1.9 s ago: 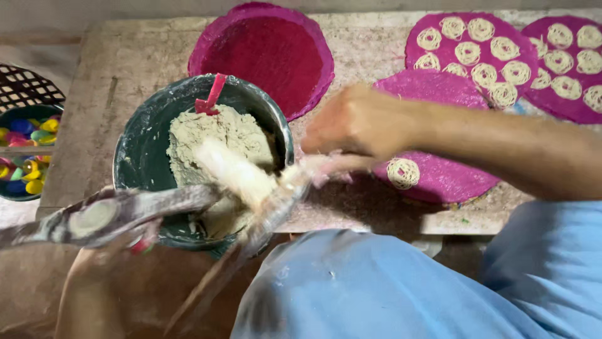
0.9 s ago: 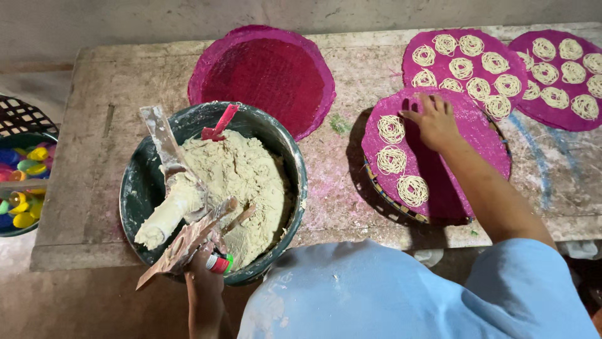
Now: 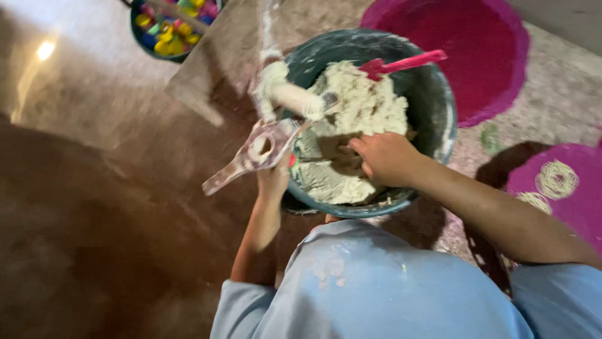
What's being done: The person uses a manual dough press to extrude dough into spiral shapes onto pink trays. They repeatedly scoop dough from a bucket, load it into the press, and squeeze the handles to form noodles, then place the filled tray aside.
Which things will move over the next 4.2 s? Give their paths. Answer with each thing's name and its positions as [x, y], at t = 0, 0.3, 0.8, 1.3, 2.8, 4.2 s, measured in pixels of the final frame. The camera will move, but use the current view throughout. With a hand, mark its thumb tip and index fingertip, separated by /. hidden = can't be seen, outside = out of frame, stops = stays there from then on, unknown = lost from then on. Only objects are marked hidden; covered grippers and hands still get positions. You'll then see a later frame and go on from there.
wooden dough press: [271, 130] [270, 136] [271, 133] [268, 130] [323, 93] [339, 140]
dough-covered knife: [322, 161] [306, 163] [312, 159] [317, 155] [381, 105] [359, 168]
left hand: [288, 142]/[277, 129] [289, 144]/[276, 130] [294, 145]/[278, 130] [284, 135]/[271, 127] [336, 116]/[325, 80] [351, 154]/[349, 124]
right hand: [369, 163]/[358, 149] [336, 161]/[329, 151] [317, 110]/[318, 106] [342, 171]/[329, 165] [402, 131]/[393, 116] [398, 163]/[389, 157]

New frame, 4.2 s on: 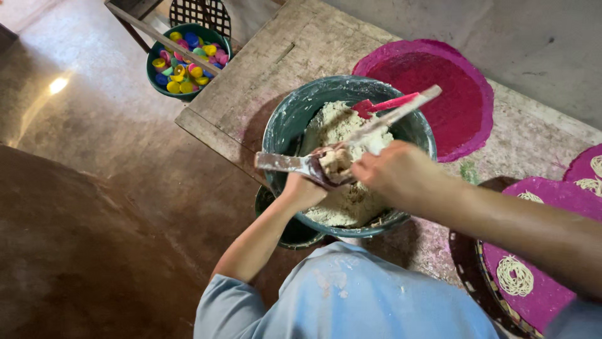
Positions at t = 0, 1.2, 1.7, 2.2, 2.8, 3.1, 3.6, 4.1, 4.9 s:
wooden dough press: [328, 160] [305, 133] [413, 171] [516, 309] [581, 288] [444, 227] [415, 213] outside outside
dough-covered knife: [344, 175] [346, 152] [343, 180] [340, 206] stops
woven tray with pink mat: [550, 254] [550, 254] [550, 254] [550, 254] [550, 254] [550, 254] [550, 254] [550, 254] [534, 263]
left hand: [339, 172]/[337, 147] [316, 142]/[303, 113] [372, 209]/[381, 192] [505, 312]/[511, 289] [555, 299]/[575, 257] [432, 216]/[405, 166] [408, 209]/[374, 143] [457, 216]/[453, 180] [516, 191]/[521, 177]
right hand: [377, 172]/[370, 167] [365, 175]/[356, 157] [468, 197]/[458, 144] outside outside/[540, 325] [456, 298]/[465, 228] [435, 279]/[452, 197] outside/[574, 260] outside/[599, 325]

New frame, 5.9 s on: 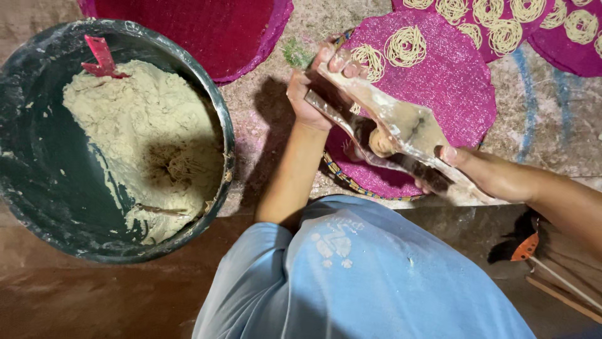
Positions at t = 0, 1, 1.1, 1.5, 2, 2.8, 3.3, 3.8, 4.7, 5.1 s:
wooden dough press: [395, 135] [403, 116] [405, 113] [424, 112] [432, 95] [435, 87] [441, 67] [469, 74] [476, 41] [477, 47]
left hand: [302, 73]/[324, 59] [334, 63]/[367, 84] [336, 89]/[360, 101] [344, 145]/[348, 112] [356, 20]/[379, 16] [356, 8]/[377, 6] [383, 46]/[403, 72] [380, 102]/[378, 70] outside outside
right hand: [451, 150]/[431, 174] [458, 141]/[432, 147] [456, 137]/[429, 146] [483, 142]/[438, 156] [479, 118]/[461, 151] [477, 103]/[469, 133] [478, 86]/[459, 93] [513, 98]/[477, 114] [510, 65]/[498, 103] [513, 70]/[500, 98]

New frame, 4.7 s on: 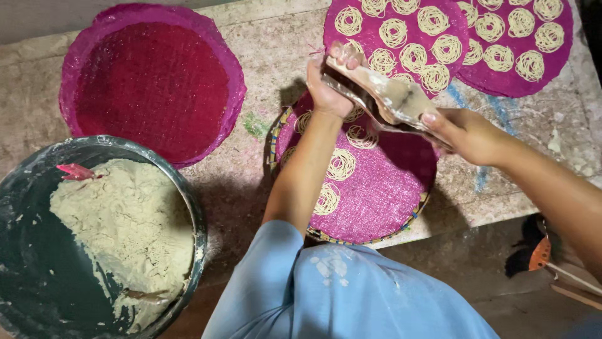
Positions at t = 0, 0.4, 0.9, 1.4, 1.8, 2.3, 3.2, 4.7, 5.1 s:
wooden dough press: [390, 100] [393, 104] [400, 94] [468, 124] [489, 157] [429, 168] [323, 189] [275, 189] [69, 274]
left hand: [316, 47]/[332, 56] [317, 47]/[337, 53] [358, 76]/[364, 70] [313, 159]/[300, 145] [295, 200]/[284, 179] [285, 156]/[258, 131] [221, 163]/[249, 172] [206, 269]/[161, 224] outside
right hand: [423, 114]/[429, 141] [428, 117]/[431, 136] [431, 106]/[425, 127] [492, 160]/[448, 155] [511, 207]/[457, 186] [457, 207]/[417, 204] [357, 194]/[368, 188] [331, 200]/[326, 204] [116, 253]/[142, 229]

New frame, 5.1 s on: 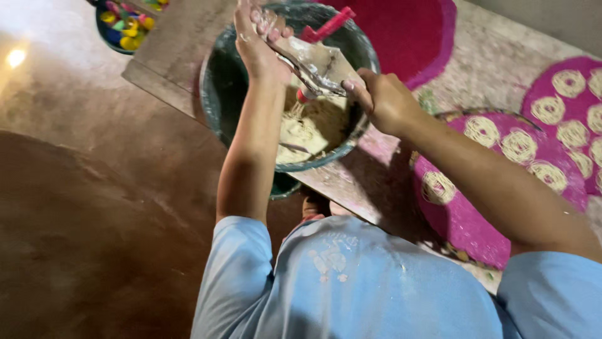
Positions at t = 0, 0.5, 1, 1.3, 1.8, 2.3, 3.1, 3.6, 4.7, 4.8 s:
wooden dough press: [313, 70] [272, 62] [260, 110] [282, 137] [284, 66] [303, 85] [272, 76] [214, 79] [222, 62] [215, 53]
dough-covered knife: [294, 148] [294, 148] [294, 148] [294, 148] [294, 148] [294, 148] [294, 148] [279, 136] [322, 32] [306, 53]
left hand: outside/[253, 16] [213, 30]/[227, 37] [278, 126]/[287, 93] [274, 135]/[286, 109] [254, 64]/[276, 57] [288, 110]/[296, 108] [265, 102]/[270, 94] [213, 108]/[219, 96] [208, 100]/[227, 88] [208, 89]/[223, 75]
right hand: [346, 82]/[354, 87] [291, 62]/[312, 69] [292, 115]/[296, 72] [309, 133]/[317, 134] [364, 85]/[369, 68] [349, 69]/[339, 49] [356, 67]/[321, 50] [294, 143]/[299, 139] [347, 45]/[334, 31] [337, 64]/[323, 51]

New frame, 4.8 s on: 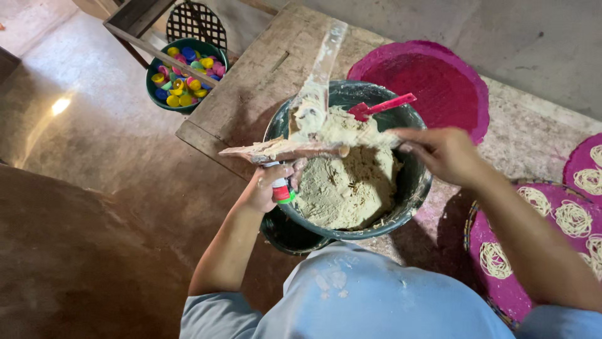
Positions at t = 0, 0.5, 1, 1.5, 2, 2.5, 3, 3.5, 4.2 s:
wooden dough press: [296, 139] [327, 156] [306, 139] [313, 127] [313, 123] [327, 117] [338, 132] [339, 143] [273, 143]
dough-covered knife: [381, 140] [359, 160] [333, 129] [360, 130] [348, 144] [356, 148] [374, 145] [370, 151] [307, 158]
left hand: [289, 171]/[300, 157] [326, 167]/[320, 130] [320, 149]/[319, 131] [320, 141]/[315, 122] [319, 141]/[310, 114] [328, 136]/[319, 102] [321, 138]/[323, 96] [326, 152]/[329, 120] [287, 149]/[274, 137]
right hand: [408, 150]/[394, 137] [383, 173]/[376, 163] [379, 174]/[357, 141] [396, 156]/[386, 138] [372, 173]/[359, 159] [374, 171]/[368, 155] [404, 155]/[389, 148] [398, 154]/[388, 150] [327, 167]/[322, 163]

